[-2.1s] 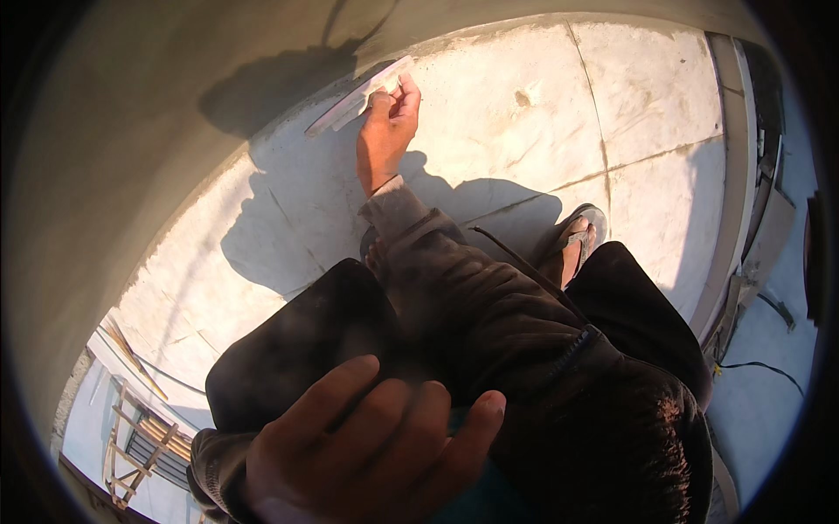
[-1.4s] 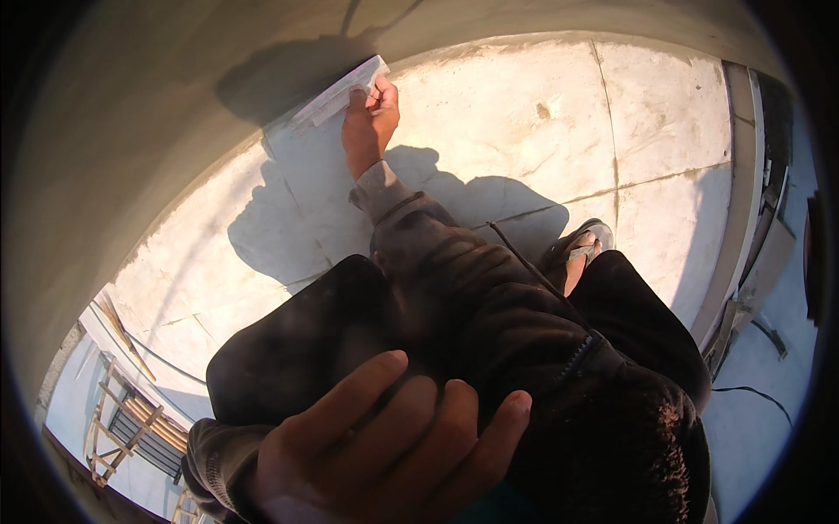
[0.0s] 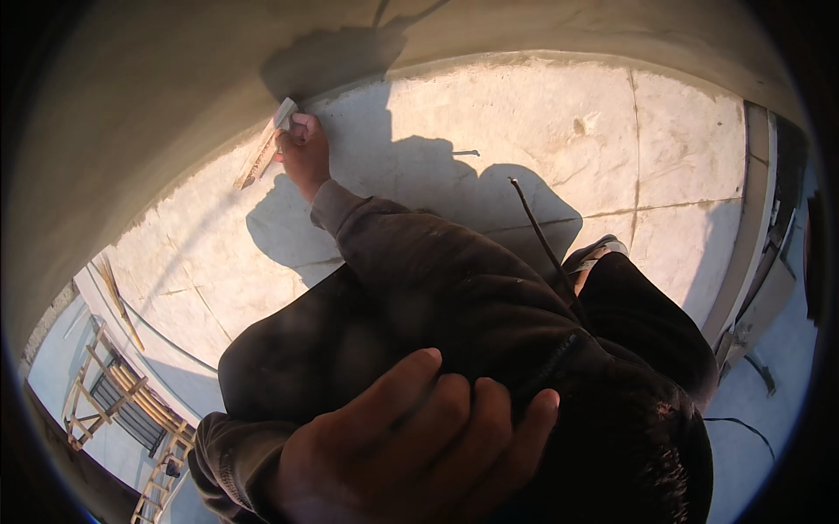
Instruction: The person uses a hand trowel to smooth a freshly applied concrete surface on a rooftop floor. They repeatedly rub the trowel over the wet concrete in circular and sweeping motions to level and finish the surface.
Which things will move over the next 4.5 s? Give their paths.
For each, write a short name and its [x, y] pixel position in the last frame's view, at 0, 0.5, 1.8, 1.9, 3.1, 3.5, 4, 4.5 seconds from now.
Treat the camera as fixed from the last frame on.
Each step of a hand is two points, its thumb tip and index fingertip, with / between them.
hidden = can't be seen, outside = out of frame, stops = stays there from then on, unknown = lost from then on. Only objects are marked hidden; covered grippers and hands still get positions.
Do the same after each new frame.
rectangular plastering float trowel: [266, 143] [305, 101] [270, 132] [283, 141] [459, 52] [402, 77] [277, 148] [549, 28]
left hand: [481, 406]/[535, 389] [488, 406]/[543, 385] [496, 406]/[515, 378] [489, 409]/[496, 378] [478, 425]/[489, 382] [465, 412]/[489, 367] [477, 399]/[526, 361] [502, 396]/[533, 348]
right hand: [281, 134]/[296, 118] [316, 103]/[343, 89] [288, 121]/[303, 105] [304, 121]/[323, 105] [463, 57]/[483, 56] [429, 72]/[455, 64] [300, 125]/[313, 102] [540, 35]/[571, 29]

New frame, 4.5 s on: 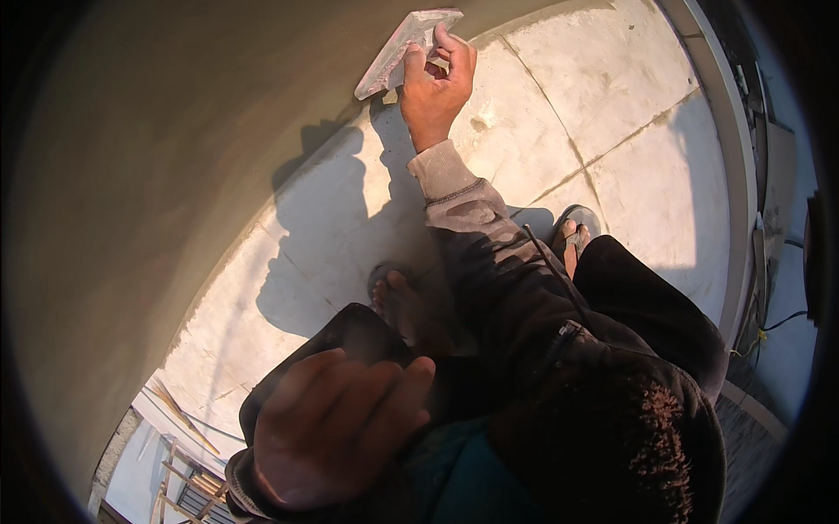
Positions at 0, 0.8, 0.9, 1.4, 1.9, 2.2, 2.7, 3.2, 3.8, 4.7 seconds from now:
rectangular plastering float trowel: [405, 51] [311, 90] [389, 20] [462, 1] outside [248, 162] [241, 197] [244, 186] [221, 259] [269, 326]
left hand: [419, 411]/[425, 365] [408, 383]/[418, 332] [375, 400]/[376, 352] [387, 389]/[396, 341] [374, 391]/[378, 343] [430, 387]/[435, 334] [423, 382]/[436, 332] [425, 412]/[439, 371] [391, 490]/[367, 451] [270, 354]/[259, 336]
right hand: [401, 62]/[424, 39] [334, 83]/[361, 66] [449, 12]/[456, 8] outside outside [263, 143]/[284, 119] [243, 201]/[258, 175] [248, 190]/[260, 172] [224, 255]/[232, 236] [273, 282]/[262, 277]

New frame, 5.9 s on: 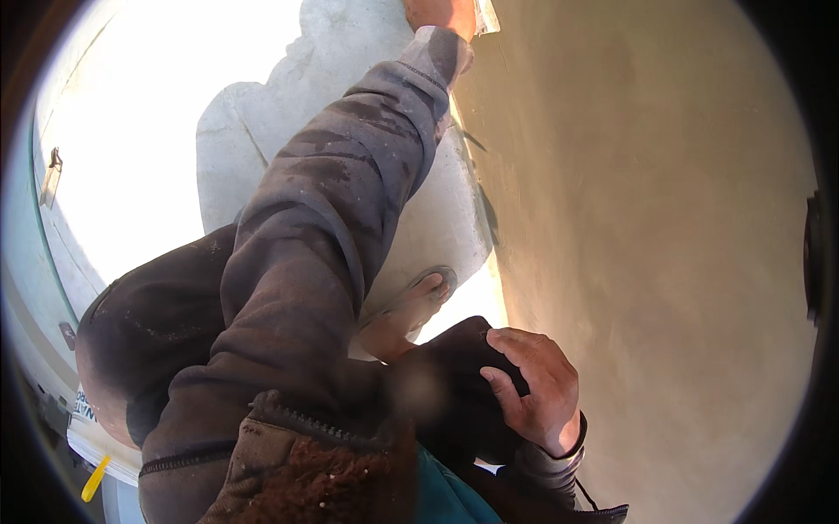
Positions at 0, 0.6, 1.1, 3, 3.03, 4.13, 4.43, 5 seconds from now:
rectangular plastering float trowel: [484, 14] [505, 119] [534, 165] [485, 135] [492, 151] [469, 143] [407, 95] [509, 154]
left hand: [463, 21]/[442, 2] [497, 117]/[488, 90] [514, 141]/[504, 111] [475, 115]/[459, 95] [478, 132]/[464, 110] [456, 115]/[464, 112] [408, 83]/[414, 67] [501, 148]/[484, 116]
right hand: [477, 372]/[487, 339] [474, 364]/[484, 333] [476, 370]/[488, 336] [532, 390]/[544, 367] [530, 385]/[542, 361] [515, 417]/[534, 376] [509, 414]/[528, 375] [506, 414]/[521, 378]

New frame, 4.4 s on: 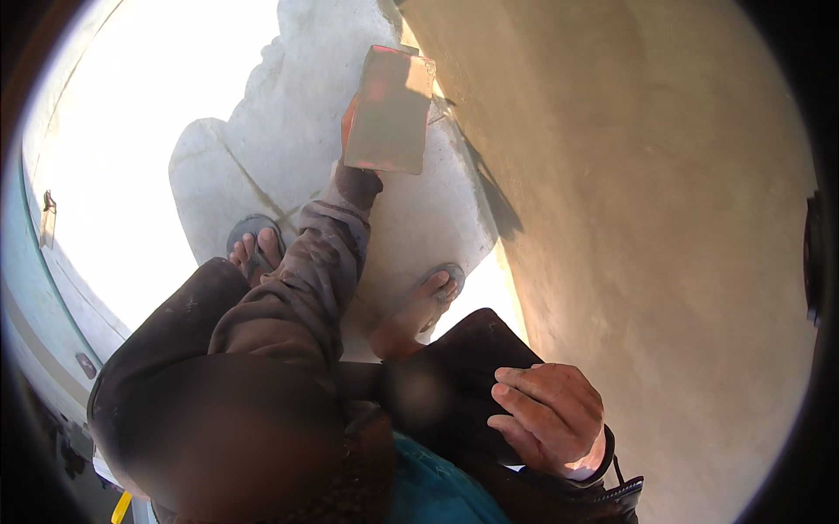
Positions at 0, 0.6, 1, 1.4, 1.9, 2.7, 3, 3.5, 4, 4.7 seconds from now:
rectangular plastering float trowel: [389, 110] [493, 165] outside [451, 77] [448, 105] [400, 6] [480, 127] [428, 14] [444, 65] [465, 150]
left hand: [389, 99]/[395, 80] [484, 160]/[468, 126] outside [439, 66]/[426, 43] [437, 88]/[419, 72] outside [473, 124]/[455, 94] outside outside [446, 125]/[422, 98]
right hand: [483, 422]/[498, 391] [482, 421]/[492, 394] [483, 417]/[490, 385] [494, 422]/[494, 396] [498, 418]/[495, 392] [495, 425]/[492, 396] [475, 422]/[471, 396] [475, 422]/[474, 390] [482, 458]/[492, 438] [475, 478]/[461, 472]

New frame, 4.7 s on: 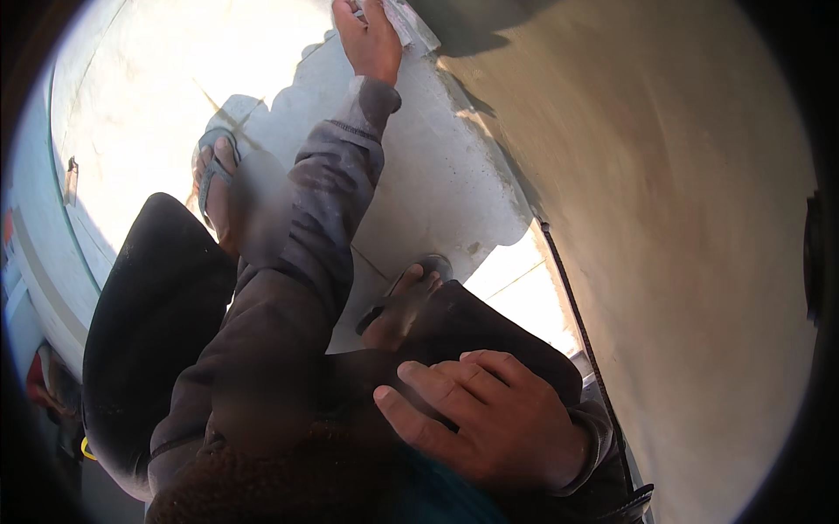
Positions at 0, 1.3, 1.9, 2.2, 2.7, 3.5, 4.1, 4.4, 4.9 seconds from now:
rectangular plastering float trowel: [408, 22] [474, 32] outside [553, 178] outside outside outside hidden outside
left hand: outside [442, 9]/[419, 1] outside [545, 180]/[525, 147] [256, 11]/outside outside outside unknown
right hand: [426, 417]/[393, 391] [472, 411]/[440, 388] [474, 413]/[457, 391] [460, 429]/[420, 410] [432, 422]/[395, 407] [246, 93]/[255, 69] unknown

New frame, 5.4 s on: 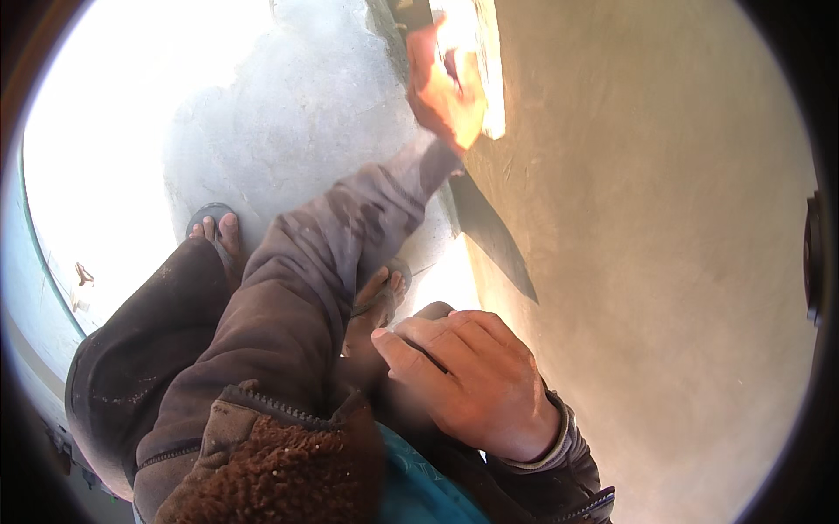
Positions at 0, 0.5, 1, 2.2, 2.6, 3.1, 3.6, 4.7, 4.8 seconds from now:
rectangular plastering float trowel: [478, 63] [551, 195] [552, 232] [549, 181] [550, 140] [546, 98] [489, 43] [500, 55] [535, 222]
left hand: [469, 49]/[441, 29] [550, 199]/[544, 177] [545, 237]/[546, 217] [547, 157]/[539, 145] [555, 128]/[539, 106] [533, 56]/[505, 20] outside [481, 39]/[459, 6] [536, 223]/[533, 199]
right hand: [413, 372]/[387, 334] [440, 411]/[428, 383] [439, 400]/[424, 369] [432, 391]/[416, 370] [438, 386]/[421, 365] [468, 415]/[451, 391] [452, 397]/[439, 377] [461, 409]/[455, 394] [452, 410]/[439, 397]

